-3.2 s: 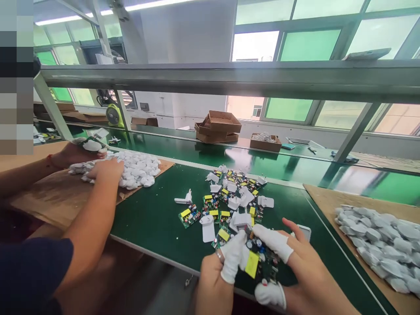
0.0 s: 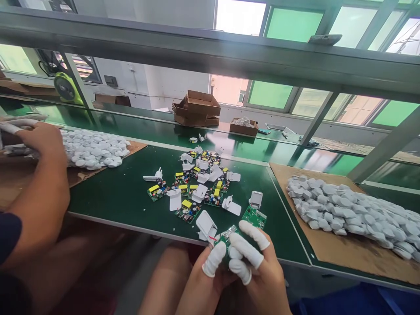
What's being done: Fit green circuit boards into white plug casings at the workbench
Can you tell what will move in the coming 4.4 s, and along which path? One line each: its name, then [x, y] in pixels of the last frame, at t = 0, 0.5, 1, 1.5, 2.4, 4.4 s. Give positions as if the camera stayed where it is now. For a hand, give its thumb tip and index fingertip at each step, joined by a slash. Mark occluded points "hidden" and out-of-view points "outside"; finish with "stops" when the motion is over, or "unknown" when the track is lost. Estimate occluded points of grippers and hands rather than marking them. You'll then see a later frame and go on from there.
green circuit board with white plug: [224, 241] [223, 246] [221, 248] [218, 249] [214, 250] [247, 281]
soft white pad: [235, 251] [229, 253] [224, 255] [225, 256] [222, 260] hidden
right hand: [236, 259]/[232, 239] [228, 287]/[233, 229] [226, 251]/[225, 226] [230, 243]/[222, 223] [233, 250]/[224, 228] [326, 184]/[319, 179]

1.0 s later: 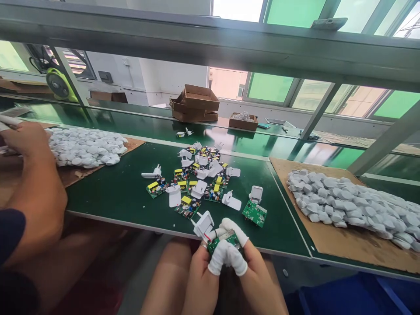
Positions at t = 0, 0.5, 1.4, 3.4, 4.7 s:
green circuit board with white plug: [221, 242] [219, 244] [215, 245] [247, 274] [228, 240]
left hand: [223, 244]/[217, 226] [223, 258]/[217, 234] [223, 241]/[220, 225] [201, 195]/[219, 195] [233, 248]/[221, 220]
right hand: [226, 246]/[225, 221] [231, 237]/[222, 217] [233, 244]/[224, 223] [327, 177]/[320, 172] [239, 254]/[252, 218]

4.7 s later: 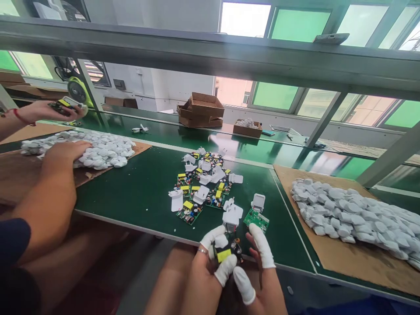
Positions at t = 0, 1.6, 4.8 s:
green circuit board with white plug: [228, 249] [232, 260] [228, 144]
green circuit board with white plug: [257, 219] [257, 219] [254, 251]
soft white pad: [221, 241] [220, 257] hidden
left hand: [233, 257]/[222, 227] [210, 251]/[214, 233] [253, 245]/[257, 240]
right hand: [238, 264]/[253, 227] [223, 246]/[225, 222] [286, 177]/[287, 175]

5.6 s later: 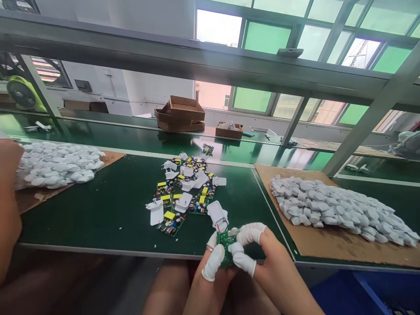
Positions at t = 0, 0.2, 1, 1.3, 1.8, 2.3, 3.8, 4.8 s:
green circuit board with white plug: [227, 242] [225, 244] [231, 254] [234, 254] [236, 251] [240, 249] [230, 255] [221, 236]
soft white pad: [236, 249] [232, 252] [232, 264] [237, 261] [238, 256] [245, 253] [232, 259] hidden
left hand: [221, 242]/[227, 229] [221, 244]/[222, 226] [221, 248]/[220, 235] [233, 244]/[236, 237] [247, 251]/[238, 234] [243, 246]/[241, 231] [236, 240]/[233, 234] [233, 235]/[228, 226]
right hand: [238, 257]/[238, 255] [234, 252]/[236, 247] [228, 263]/[226, 244] [253, 248]/[231, 241] [244, 243]/[233, 234] [238, 252]/[236, 234] [281, 244]/[268, 227] [312, 215]/[308, 213]

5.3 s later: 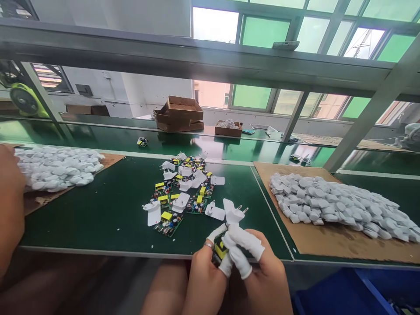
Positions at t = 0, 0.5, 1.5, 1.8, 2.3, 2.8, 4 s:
green circuit board with white plug: [226, 244] [225, 243] [242, 238] [239, 241] [244, 246] [235, 245] [225, 239]
soft white pad: [228, 239] [217, 234] [231, 240] [224, 239] [231, 248] [226, 249] [227, 241]
left hand: [233, 253]/[225, 230] [229, 242]/[218, 217] [234, 251]/[235, 234] [223, 230]/[227, 224] [229, 254]/[233, 235] [226, 259]/[230, 263] [224, 250]/[221, 226]
right hand: [232, 252]/[229, 232] [235, 260]/[246, 227] [241, 256]/[249, 226] [240, 253]/[245, 226] [238, 274]/[244, 226] [233, 270]/[236, 223] [237, 254]/[242, 220]

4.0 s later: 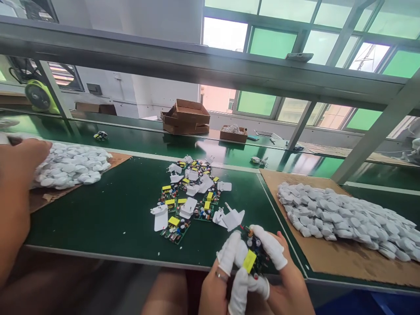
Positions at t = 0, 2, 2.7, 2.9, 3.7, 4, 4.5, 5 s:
green circuit board with white plug: [252, 254] [229, 154] stops
green circuit board with white plug: [259, 162] [258, 204] [242, 239] [234, 257] [240, 250] [244, 256] [234, 252] [230, 255]
soft white pad: hidden hidden hidden hidden [253, 237] [261, 247] [253, 249] [232, 255]
left hand: [240, 263]/[235, 236] [225, 244]/[231, 238] unknown
right hand: [251, 268]/[257, 231] [253, 187]/[252, 186] [295, 202]/[288, 198] [300, 201]/[291, 200] [260, 240]/[252, 229] [264, 253]/[257, 242] [255, 258]/[250, 233] [234, 283]/[238, 230]

